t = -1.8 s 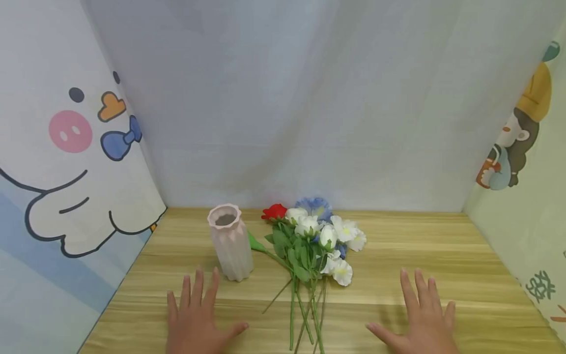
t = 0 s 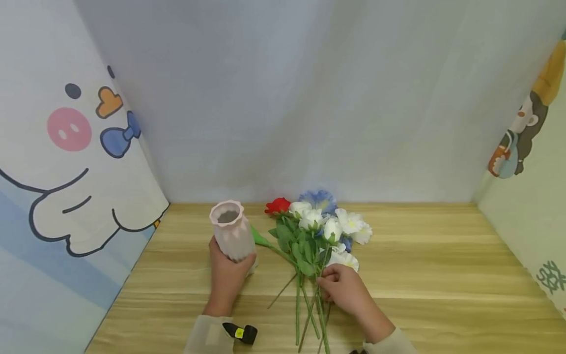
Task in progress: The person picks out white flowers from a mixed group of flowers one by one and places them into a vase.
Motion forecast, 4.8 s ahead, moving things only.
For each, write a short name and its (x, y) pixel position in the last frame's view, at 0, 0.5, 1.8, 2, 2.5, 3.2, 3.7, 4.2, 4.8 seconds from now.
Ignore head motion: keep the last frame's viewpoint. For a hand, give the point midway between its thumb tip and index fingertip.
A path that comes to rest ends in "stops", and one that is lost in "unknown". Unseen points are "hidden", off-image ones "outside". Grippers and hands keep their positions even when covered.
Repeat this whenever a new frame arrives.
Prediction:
white rosebud with thin stem: (333, 232) (336, 228) (353, 189) (352, 176) (347, 149) (353, 127) (342, 120) (320, 129) (282, 140)
right hand: (314, 274) (317, 269) (317, 234) (313, 222) (298, 197) (293, 170) (285, 167) (273, 177) (250, 188)

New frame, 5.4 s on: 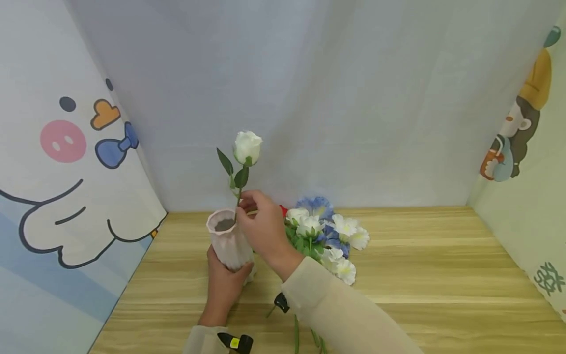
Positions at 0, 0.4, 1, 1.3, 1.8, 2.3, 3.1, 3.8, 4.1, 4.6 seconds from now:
white rosebud with thin stem: (248, 149) (245, 168) (225, 204) stops
right hand: (237, 200) (235, 206) (238, 208) (249, 213) (279, 219) (300, 237) (305, 258) (305, 271) (306, 273) (307, 283)

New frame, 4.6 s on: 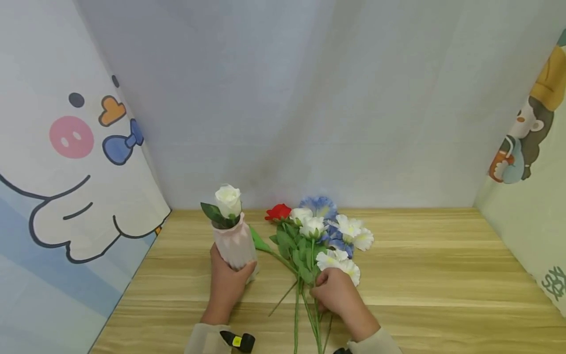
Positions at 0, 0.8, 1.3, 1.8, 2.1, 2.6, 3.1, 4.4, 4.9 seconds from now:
large open white rose with leafy stem: (312, 228) (309, 207) (306, 194) (304, 177) (300, 167) (349, 143) (377, 127) (351, 105) (312, 105)
right hand: (309, 283) (307, 270) (297, 264) (284, 249) (279, 240) (288, 208) (299, 187) (275, 171) (258, 179)

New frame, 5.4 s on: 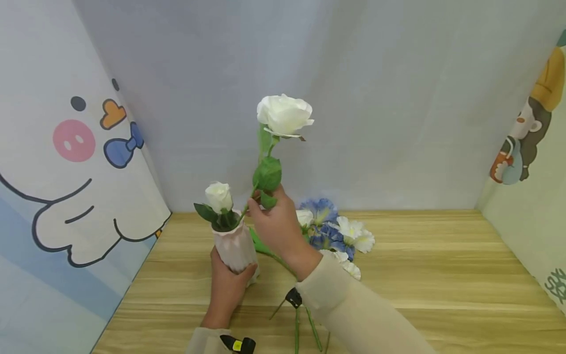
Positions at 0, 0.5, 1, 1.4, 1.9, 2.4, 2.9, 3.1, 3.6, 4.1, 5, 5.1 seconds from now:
large open white rose with leafy stem: (284, 117) (273, 134) (245, 140) (248, 141) (236, 162) stops
right hand: (249, 192) (244, 204) (237, 207) (236, 198) (234, 201) (249, 212) (279, 231) (290, 238) (314, 255) (327, 266) (325, 284) (325, 287)

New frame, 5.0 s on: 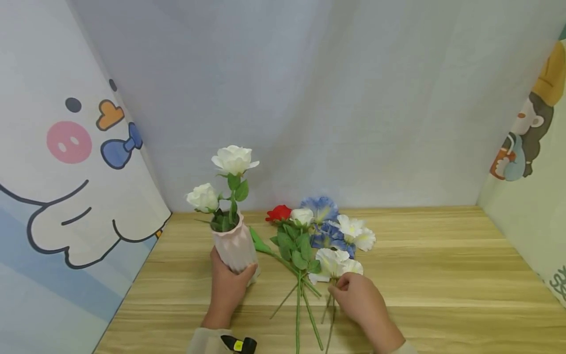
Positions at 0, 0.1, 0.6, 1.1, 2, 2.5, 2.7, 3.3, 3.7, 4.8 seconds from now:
white iris with yellow markings: (336, 265) (336, 264) (338, 264) (340, 258) (342, 239) (336, 229) (328, 224) (298, 210) (285, 192) (292, 152)
right hand: (326, 283) (325, 286) (327, 288) (328, 280) (330, 267) (327, 258) (319, 255) (293, 242) (279, 226) (274, 181)

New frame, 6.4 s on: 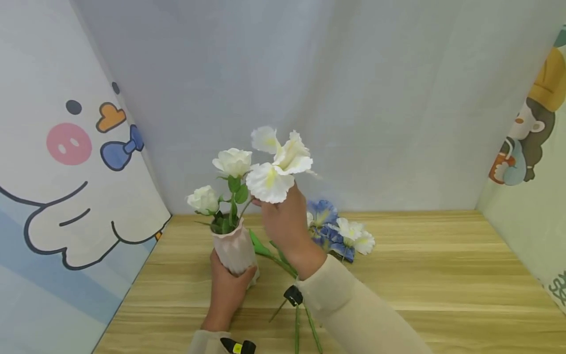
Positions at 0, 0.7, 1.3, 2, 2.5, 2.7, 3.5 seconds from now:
white iris with yellow markings: (279, 165) (262, 185) (251, 198) (242, 220) stops
right hand: (257, 180) (249, 194) (241, 210) (258, 220) (283, 226) (295, 229) (325, 249)

